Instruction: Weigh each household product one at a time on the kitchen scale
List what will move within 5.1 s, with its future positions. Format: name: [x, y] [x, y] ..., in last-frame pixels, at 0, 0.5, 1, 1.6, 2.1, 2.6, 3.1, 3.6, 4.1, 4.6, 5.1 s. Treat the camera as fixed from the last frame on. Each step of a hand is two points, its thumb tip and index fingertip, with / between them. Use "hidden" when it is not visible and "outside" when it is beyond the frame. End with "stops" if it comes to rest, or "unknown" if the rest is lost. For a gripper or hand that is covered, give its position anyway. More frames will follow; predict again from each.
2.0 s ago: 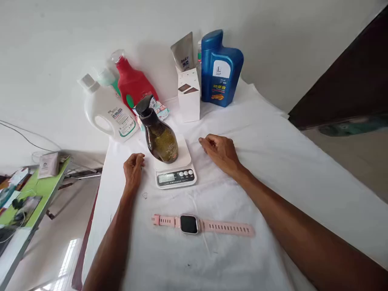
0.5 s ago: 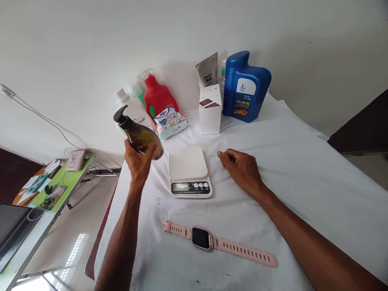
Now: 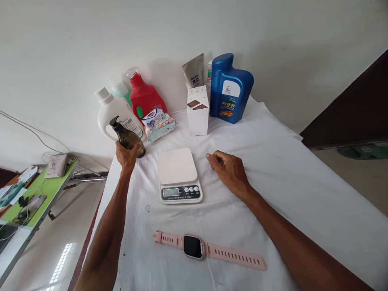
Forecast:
blue plastic oil bottle: [230, 91] [230, 91] [230, 91] [232, 86] [225, 84] [239, 111] [148, 135] [162, 141] stops
left hand: [139, 144]/[126, 142] [138, 138]/[118, 134] [207, 95]/[191, 88] [268, 80]/[226, 68] [246, 90]/[229, 83] [248, 104]/[231, 106] [143, 148]/[131, 141] [161, 152]/[150, 149] [128, 159]/[141, 154] [134, 166]/[142, 167] [143, 168]/[144, 170]
right hand: [207, 155]/[217, 168] [209, 154]/[220, 166] [208, 153]/[214, 165] [209, 153]/[211, 164] [211, 158]/[211, 164] [205, 157]/[210, 167] [204, 158]/[215, 169] stops

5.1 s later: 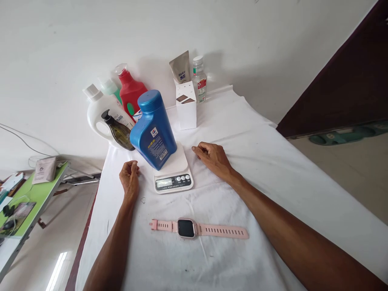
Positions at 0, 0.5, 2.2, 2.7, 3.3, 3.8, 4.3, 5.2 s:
blue plastic oil bottle: [153, 133] [153, 133] [163, 107] [163, 107] [165, 100] stops
white Super Meal box: [186, 106] [186, 106] [186, 106] [186, 106] [186, 106] [200, 98] [194, 97] [152, 131]
left hand: [136, 162]/[138, 164] [132, 161]/[136, 161] [170, 114]/[161, 112] [170, 124]/[158, 124] [175, 116]/[159, 113] [206, 100]/[190, 96] [211, 101]/[188, 86] [141, 142]/[125, 124]

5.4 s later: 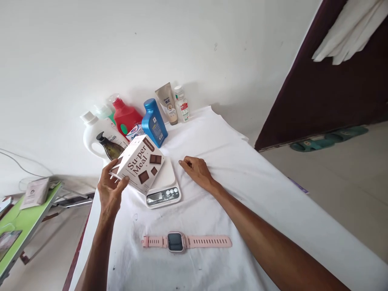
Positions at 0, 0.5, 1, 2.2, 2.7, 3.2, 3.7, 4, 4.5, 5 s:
white Super Meal box: [141, 163] [145, 164] [145, 164] [145, 164] [145, 164] [145, 164] [145, 164] [145, 164] [145, 164] [131, 164]
clear bottle with white cap: [182, 104] [182, 104] [182, 104] [182, 104] [182, 104] [181, 105] [179, 108] [176, 111] stops
left hand: [129, 175]/[117, 160] [97, 175]/[109, 163] [125, 177]/[130, 189] [131, 176]/[134, 184] [131, 175]/[135, 183] [132, 178]/[136, 181] [133, 178]/[134, 185] [130, 176]/[135, 186] [117, 180]/[124, 174] [118, 170]/[107, 168]
right hand: [180, 160]/[189, 169] [179, 161]/[188, 170] [176, 160]/[188, 170] [181, 120]/[188, 115] [183, 118]/[186, 114] [178, 119]/[183, 113] [176, 123]/[184, 117] [175, 127]/[183, 120] [175, 166]/[182, 161] [177, 171]/[181, 170]

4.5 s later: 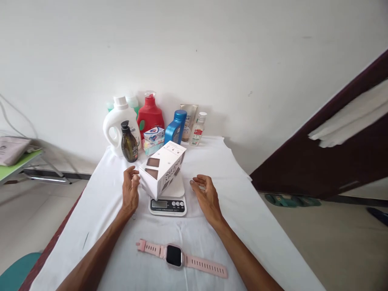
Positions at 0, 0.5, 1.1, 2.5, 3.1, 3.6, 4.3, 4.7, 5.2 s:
white Super Meal box: [163, 169] [155, 162] [108, 172] [120, 167] stops
clear bottle with white cap: [198, 129] [198, 129] [198, 129] [207, 121] [206, 131] [162, 160] [165, 165] stops
left hand: [137, 173]/[138, 168] [152, 165]/[134, 158] [104, 173]/[87, 172] [217, 129]/[204, 122] [215, 136]/[206, 132] [175, 166]/[166, 161] [150, 166]/[152, 162] [138, 174]/[142, 176] [142, 174]/[145, 177]
right hand: [193, 179]/[197, 176] [192, 185]/[192, 184] [195, 185]/[194, 187] [197, 184]/[196, 187] [198, 184]/[196, 187] [195, 185]/[194, 187] stops

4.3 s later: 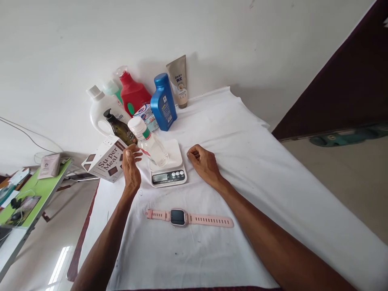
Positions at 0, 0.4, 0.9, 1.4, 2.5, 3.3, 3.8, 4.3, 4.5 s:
clear bottle with white cap: [149, 144] [149, 144] [149, 144] [149, 144] [112, 169] [114, 157] stops
beige conditioner tube: [178, 81] [178, 81] [178, 81] [178, 81] [178, 81] [178, 81] [178, 81] [182, 76] [192, 82]
left hand: [128, 149]/[138, 144] [129, 159]/[139, 160] [132, 159]/[142, 160] [151, 160]/[147, 154] [131, 174]/[122, 176] [145, 136]/[131, 130] [198, 84]/[175, 82] [189, 83]/[184, 85] [202, 85]/[194, 91]

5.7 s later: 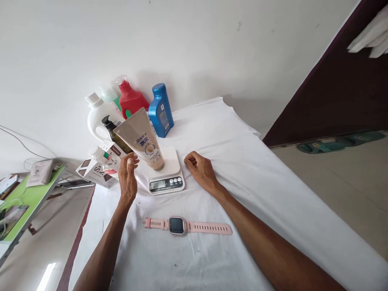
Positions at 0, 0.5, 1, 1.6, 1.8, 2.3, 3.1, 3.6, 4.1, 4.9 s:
beige conditioner tube: [142, 139] [142, 139] [142, 139] [142, 139] [142, 139] [142, 137] [88, 175] [94, 170] stops
left hand: [129, 160]/[135, 156] [134, 167]/[141, 168] [139, 168]/[143, 169] [143, 170]/[144, 170] [136, 168]/[140, 166] [160, 158]/[152, 155] [113, 183]/[108, 184] [117, 180]/[112, 179] [115, 184]/[76, 181] [165, 158]/[155, 156]
right hand: [186, 161]/[186, 164] [186, 161]/[186, 164] [186, 161]/[186, 164] [185, 161]/[186, 164] [186, 161]/[186, 164] [185, 162]/[185, 165] [183, 164]/[184, 166] [184, 163]/[184, 166] [184, 162]/[185, 165] [193, 151]/[193, 159]

